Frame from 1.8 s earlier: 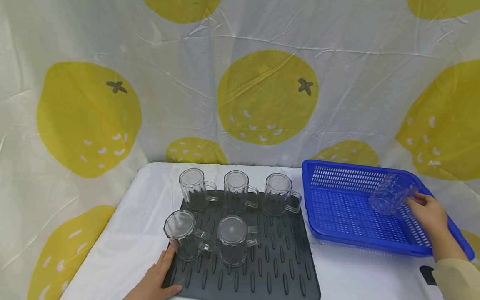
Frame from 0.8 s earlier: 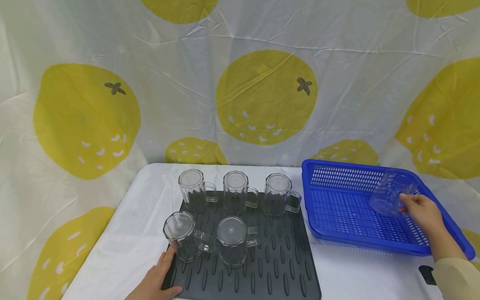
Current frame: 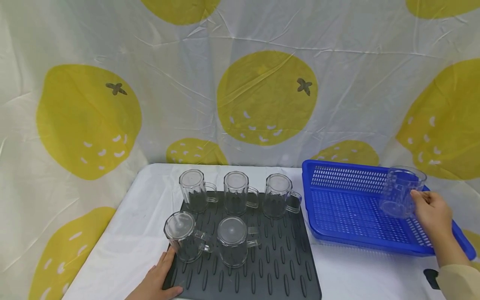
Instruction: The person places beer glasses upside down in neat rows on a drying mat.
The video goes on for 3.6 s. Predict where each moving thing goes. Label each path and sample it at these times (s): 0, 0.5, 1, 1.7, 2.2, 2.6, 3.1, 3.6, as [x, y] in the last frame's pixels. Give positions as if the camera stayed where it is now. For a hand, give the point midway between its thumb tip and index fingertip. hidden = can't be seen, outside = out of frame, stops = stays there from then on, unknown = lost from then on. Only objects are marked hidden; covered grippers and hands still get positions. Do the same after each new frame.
clear beer glass with handle: [401, 192] [397, 184] [387, 178] [371, 180] [356, 185] [344, 191] [333, 200] [319, 208]
right hand: [425, 195] [419, 193] [413, 186] [396, 191] [383, 197] [372, 202] [363, 211] [350, 221]

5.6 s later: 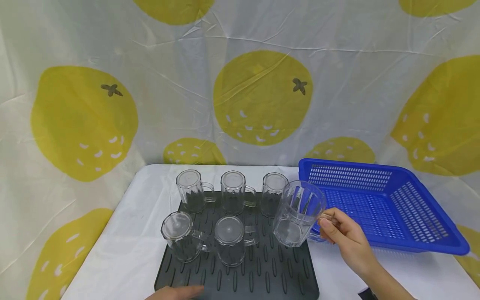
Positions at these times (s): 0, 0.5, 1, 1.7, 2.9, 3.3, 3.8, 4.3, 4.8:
clear beer glass with handle: [299, 213] [292, 215] [289, 218] [291, 221] [284, 250] [282, 251] [284, 257] [284, 256] [284, 252]
right hand: [327, 225] [321, 227] [316, 229] [319, 238] [313, 267] [314, 258] [320, 240] [316, 239] [309, 236]

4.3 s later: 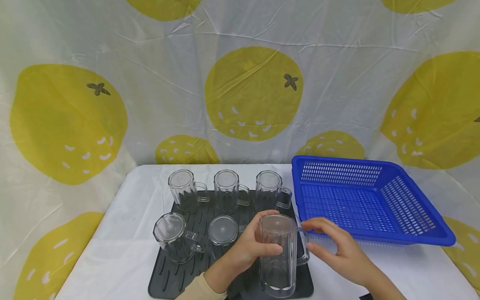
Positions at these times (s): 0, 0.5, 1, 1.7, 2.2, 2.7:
left hand: [285, 230] [286, 234] [285, 239] stops
right hand: [310, 236] [304, 234] [302, 238] [302, 238] stops

